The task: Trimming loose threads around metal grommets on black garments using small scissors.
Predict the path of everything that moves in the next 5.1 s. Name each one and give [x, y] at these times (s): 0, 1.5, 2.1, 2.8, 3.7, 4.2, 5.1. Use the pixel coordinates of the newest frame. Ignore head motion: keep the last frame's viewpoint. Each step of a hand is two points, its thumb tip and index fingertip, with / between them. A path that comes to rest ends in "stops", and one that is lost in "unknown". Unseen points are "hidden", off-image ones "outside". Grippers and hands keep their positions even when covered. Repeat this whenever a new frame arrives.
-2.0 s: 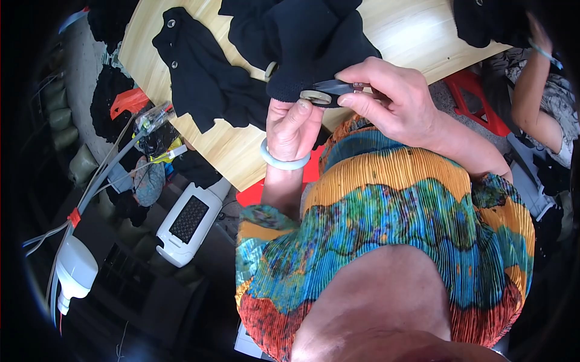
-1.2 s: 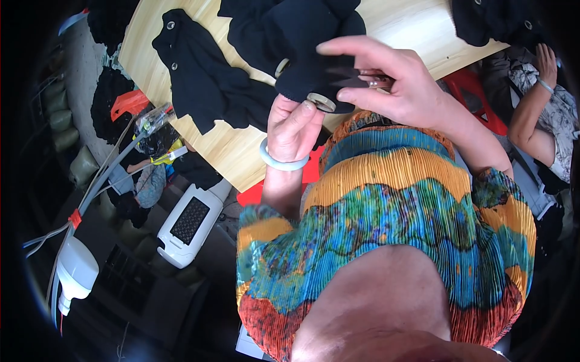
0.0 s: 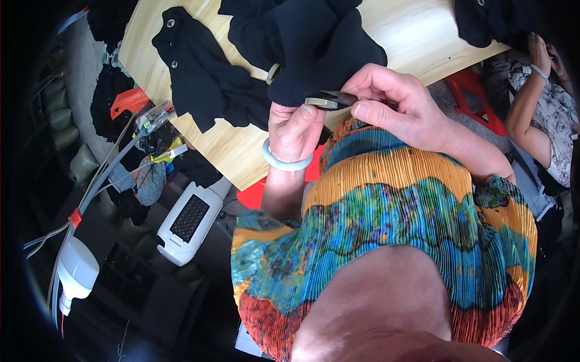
small thread snips: [353, 100] [364, 38] [350, 77] [384, 81] [359, 90] [366, 83] [355, 89]
black buttoned garment: [306, 43] [294, 35] [287, 32] [300, 39] [303, 38] stops
left hand: [305, 111]/[307, 79] [273, 81]/[305, 55] [302, 77]/[321, 59] [293, 93]/[294, 60] [295, 98]/[299, 77] [294, 100]/[298, 64] [300, 100]/[299, 58]
right hand: [355, 109]/[351, 101] [343, 72]/[330, 40] [342, 77]/[329, 62] [377, 97]/[373, 69] [354, 104]/[352, 90] [354, 98]/[354, 84] [351, 102]/[352, 88]

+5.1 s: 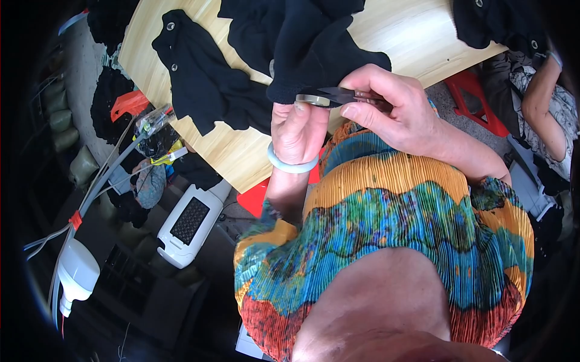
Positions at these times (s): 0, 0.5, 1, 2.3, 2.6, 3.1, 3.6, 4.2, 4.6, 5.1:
small thread snips: [352, 96] [367, 60] [383, 13] [364, 25] [360, 23] [340, 94] [394, 62] [350, 99] [347, 99] [364, 47]
black buttoned garment: [304, 43] [296, 45] [303, 49] [288, 51] [292, 55] [283, 45] [293, 51] [298, 49] stops
left hand: [298, 107]/[297, 66] [298, 101]/[304, 58] [275, 81]/[295, 56] [296, 111]/[302, 75] [272, 108]/[289, 66] [291, 99]/[304, 79] [292, 111]/[291, 80] [291, 113]/[290, 81] [303, 122]/[295, 78] [265, 91]/[285, 57]
right hand: [348, 109]/[349, 95] [355, 76]/[352, 43] [357, 28]/[351, 21] [330, 58]/[324, 31] [329, 42]/[324, 22] [331, 88]/[319, 76] [375, 75]/[365, 47] [352, 113]/[352, 95] [347, 109]/[348, 94] [357, 65]/[340, 33]

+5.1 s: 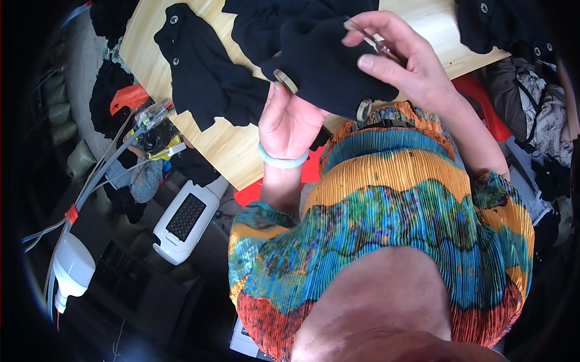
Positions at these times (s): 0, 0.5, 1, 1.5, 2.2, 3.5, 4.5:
small thread snips: [375, 43] [362, 47] [337, 44] [335, 34] [364, 75] [376, 89] [392, 45]
black buttoned garment: [310, 45] [303, 39] [294, 33] [292, 36] [298, 37] [307, 41] [303, 34]
left hand: [274, 83]/[295, 50] [267, 60]/[290, 39] [286, 56]/[306, 44] [335, 82]/[330, 74] [309, 71]/[317, 75] [312, 93]/[323, 75] [337, 86]/[338, 79]
right hand: [368, 60]/[352, 28] [347, 76]/[334, 49] [324, 66]/[318, 39] [323, 56]/[318, 31] [352, 89]/[350, 66] [375, 103]/[374, 86] [389, 56]/[386, 46]

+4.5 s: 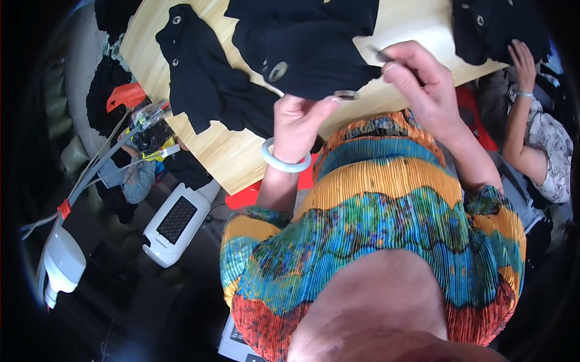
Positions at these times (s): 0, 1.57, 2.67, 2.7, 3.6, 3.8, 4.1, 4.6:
small thread snips: [390, 59] hidden [393, 10] [399, 8] [409, 81] [416, 80] hidden hidden
black buttoned garment: [304, 43] [334, 47] [143, 177] [142, 166] [206, 81] [206, 81] hidden hidden
black buttoned garment: hidden hidden hidden hidden hidden [475, 248] [475, 248] [441, 232]
left hand: [334, 96]/[336, 89] [323, 70]/[305, 53] [77, 228]/[67, 225] [62, 202]/[53, 202] [267, 85]/[248, 78] [272, 69]/[255, 58] [359, 84]/[362, 68] [379, 116]/[385, 105]
right hand: [386, 69]/[384, 59] [451, 115]/[459, 55] [382, 25]/outside [384, 22]/outside [397, 83]/[382, 84] [406, 84]/[385, 82] [457, 156]/[450, 147] [427, 187]/[432, 192]

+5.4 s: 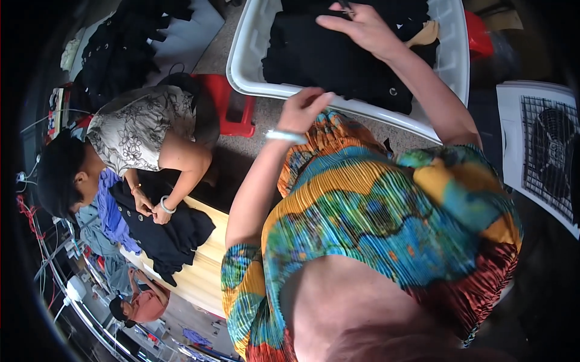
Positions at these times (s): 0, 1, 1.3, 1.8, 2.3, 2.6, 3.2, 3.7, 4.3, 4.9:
small thread snips: [346, 8] [377, 16] [383, 18] outside [249, 141] [313, 44] [323, 13] [299, 23] [218, 128] [161, 280]
black buttoned garment: [335, 56] [334, 62] [330, 50] [314, 38] [302, 54] [291, 96] [310, 77] [304, 85] [233, 217] [239, 332]
left hand: [328, 99]/[319, 95] [248, 74]/[260, 73] [214, 50]/[237, 50] [225, 57]/[248, 69] [272, 131]/[277, 106] [265, 143]/[263, 126] [283, 116]/[252, 96] [272, 149]/[264, 136] [205, 266]/[195, 260] outside
right hand: [322, 19]/[325, 16] [362, 82]/[360, 76] [372, 25]/[367, 20] outside [260, 162]/[256, 164] [314, 62]/[312, 51] [307, 22]/[312, 19] [289, 45]/[286, 44] [293, 112]/[288, 104] [174, 287]/[163, 282]

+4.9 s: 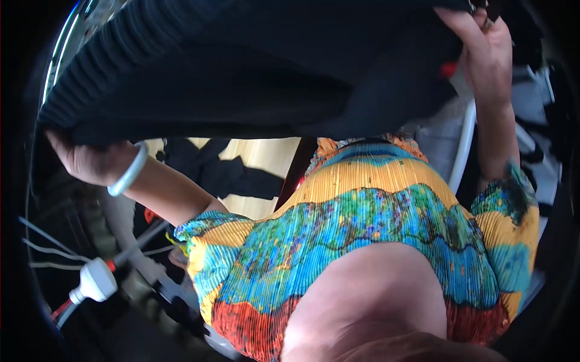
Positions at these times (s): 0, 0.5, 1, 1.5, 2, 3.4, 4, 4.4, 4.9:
small thread snips: [480, 13] [258, 97] [285, 83] [306, 70] [316, 100] [231, 44] [254, 103] [251, 104] [244, 111]
black buttoned garment: [281, 68] [225, 73] [248, 87] [260, 85] [222, 106] [231, 92] [226, 84] stops
left hand: [52, 137]/[57, 107] [168, 140]/[179, 130] [248, 128]/[247, 137] [271, 125]/[265, 124] [192, 149]/[172, 137] [224, 132]/[218, 117] [210, 136]/[208, 119] [212, 140]/[209, 121] [223, 147]/[216, 126]
right hand: [444, 6]/outside [259, 104]/[253, 95] [290, 85]/[288, 81] [312, 69]/[304, 67] [318, 119]/[301, 110] [230, 56]/[222, 51] [257, 114]/[253, 104] [256, 112]/[249, 99] [250, 120]/[242, 106]

